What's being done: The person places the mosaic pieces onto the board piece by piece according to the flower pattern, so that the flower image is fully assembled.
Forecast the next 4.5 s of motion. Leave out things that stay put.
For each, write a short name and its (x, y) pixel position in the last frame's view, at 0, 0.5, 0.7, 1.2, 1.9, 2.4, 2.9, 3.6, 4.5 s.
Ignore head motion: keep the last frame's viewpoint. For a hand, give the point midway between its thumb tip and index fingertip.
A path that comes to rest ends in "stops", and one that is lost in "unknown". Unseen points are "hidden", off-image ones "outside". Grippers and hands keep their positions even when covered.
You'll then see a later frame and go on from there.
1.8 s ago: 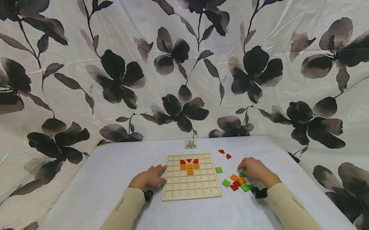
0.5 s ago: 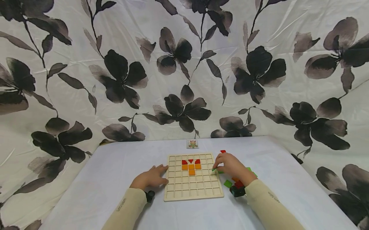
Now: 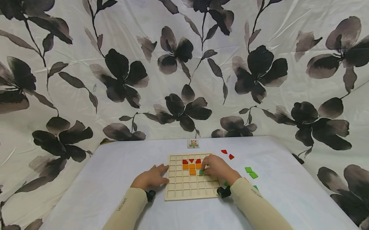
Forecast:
teal quarter-circle tile: (255, 187) (255, 187) (255, 187) (255, 187) (255, 187) (255, 187) (254, 187) (230, 171) (193, 169)
right hand: (197, 171) (194, 172) (194, 172) (201, 165) (228, 173) (245, 183) (249, 187) (222, 172) (186, 172)

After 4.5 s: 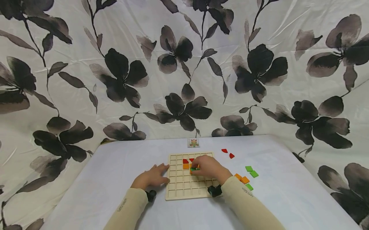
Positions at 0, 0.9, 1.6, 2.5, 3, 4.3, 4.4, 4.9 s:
teal quarter-circle tile: (194, 169) hidden (186, 171) stops
light green square tile: (222, 169) (222, 169) (222, 169) (222, 169) (222, 169) (222, 169) (221, 169) (206, 170)
right hand: (186, 171) (181, 172) (183, 171) (217, 165) (230, 174) (219, 170) (217, 169) (201, 170)

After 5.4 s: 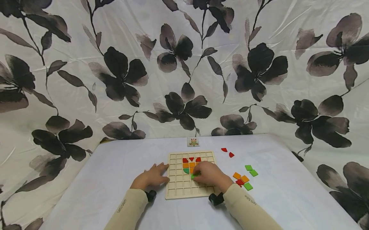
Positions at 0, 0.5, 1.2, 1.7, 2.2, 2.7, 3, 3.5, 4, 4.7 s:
red quarter-circle tile: (240, 182) (240, 182) (240, 182) (240, 182) (240, 182) (238, 179) (230, 177) (213, 175) (201, 175) (201, 177)
right hand: (189, 176) (188, 177) (215, 172) (234, 182) (234, 183) (233, 180) (224, 175) (206, 171) (194, 171) (194, 174)

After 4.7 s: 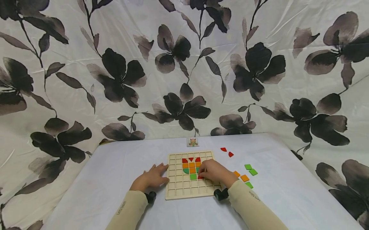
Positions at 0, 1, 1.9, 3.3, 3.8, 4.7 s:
red quarter-circle tile: (236, 186) (236, 186) (236, 185) (194, 173) (186, 176) (186, 177)
right hand: (194, 174) (225, 180) (228, 186) (188, 171) (180, 173) (180, 175)

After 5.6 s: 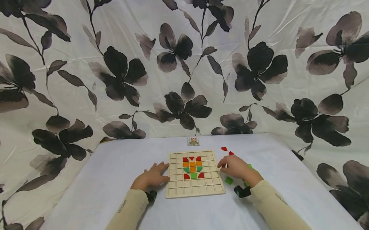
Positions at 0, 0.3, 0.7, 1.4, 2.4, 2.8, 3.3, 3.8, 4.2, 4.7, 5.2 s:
light green square tile: (229, 181) (229, 181) (229, 180) (215, 175) (208, 175) stops
light green square tile: (250, 165) (250, 165) (250, 165) (250, 165) (250, 165) (250, 165) (249, 166) (249, 166) (249, 166) (244, 164) (220, 161)
right hand: (213, 169) (221, 177) (222, 181) (208, 175) (202, 175) (205, 172) (222, 164) (237, 162) (244, 167) (239, 165) (215, 161)

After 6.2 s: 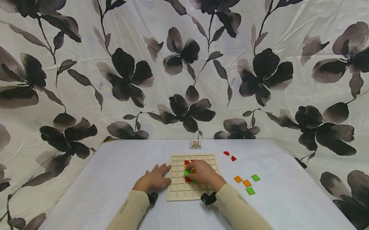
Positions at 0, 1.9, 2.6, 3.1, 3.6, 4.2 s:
light green square tile: (187, 173) (181, 179) stops
light green square tile: (255, 178) (255, 178) (255, 177) (255, 177) (242, 173) (220, 173)
right hand: (181, 172) (200, 172) (243, 173) (250, 177) (234, 174) (212, 174)

